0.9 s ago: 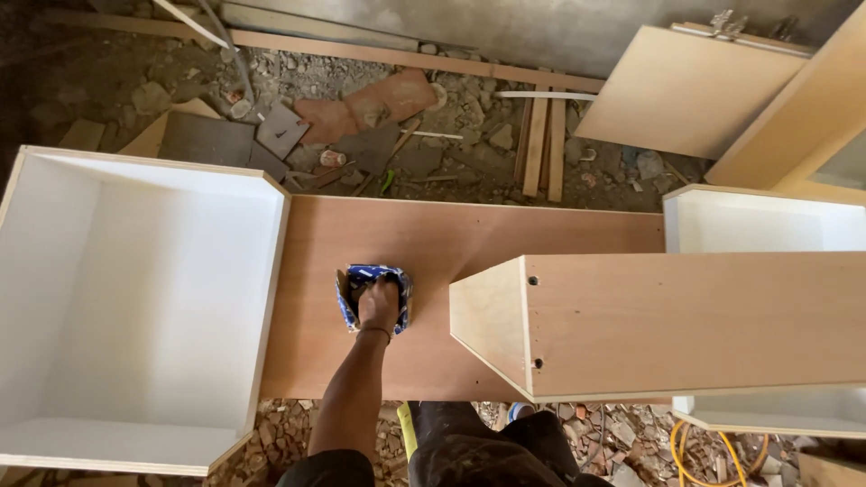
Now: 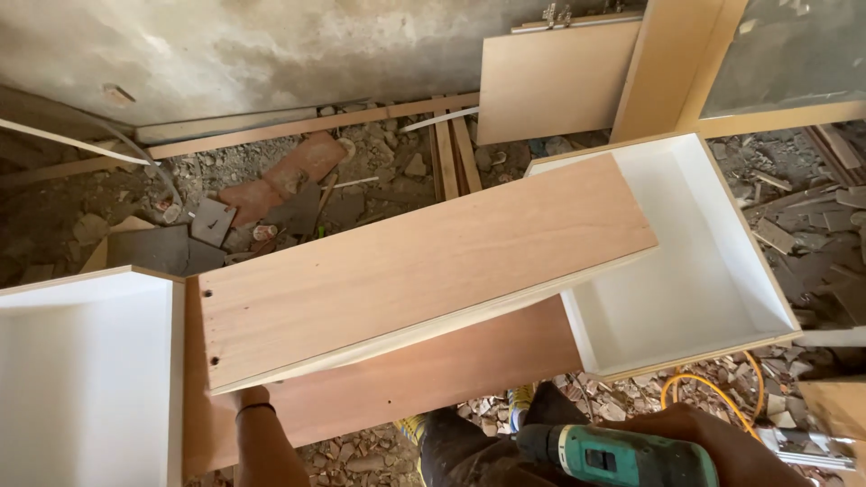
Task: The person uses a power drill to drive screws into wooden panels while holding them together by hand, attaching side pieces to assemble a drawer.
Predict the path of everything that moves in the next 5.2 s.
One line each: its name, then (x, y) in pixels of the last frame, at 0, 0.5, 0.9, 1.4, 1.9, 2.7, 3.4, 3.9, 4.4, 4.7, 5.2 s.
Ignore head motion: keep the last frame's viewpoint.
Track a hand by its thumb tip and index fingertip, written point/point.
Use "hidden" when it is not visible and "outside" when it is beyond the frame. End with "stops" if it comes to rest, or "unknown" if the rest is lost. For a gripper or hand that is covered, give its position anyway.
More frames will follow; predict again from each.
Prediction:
green cordless power drill: hidden hidden (749, 387) (770, 390) (787, 379) outside (857, 119) (854, 120) (821, 113) (809, 119) (802, 128)
small dark screw: hidden hidden (605, 381) (633, 381) (650, 384) (688, 252) (662, 248) (663, 251) (662, 252) (661, 254) (665, 259)
left hand: (225, 354)/(226, 346) (465, 395)/(461, 391) (605, 379)/(599, 377) (620, 379)/(615, 377) (642, 383)/(629, 380) (686, 260)/(686, 261) (655, 247)/(660, 240) (661, 248)/(663, 241) (650, 255)/(665, 244) (654, 254)/(670, 236) (654, 255)/(667, 244)

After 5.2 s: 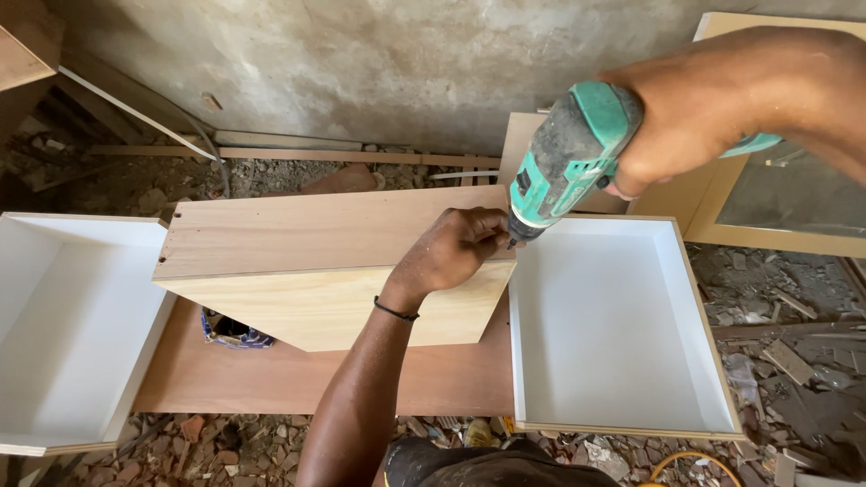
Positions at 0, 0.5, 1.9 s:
green cordless power drill: (575, 152) (567, 160) (586, 200)
right hand: (636, 184)/(641, 169) (637, 190)/(647, 175) (623, 229)/(538, 215)

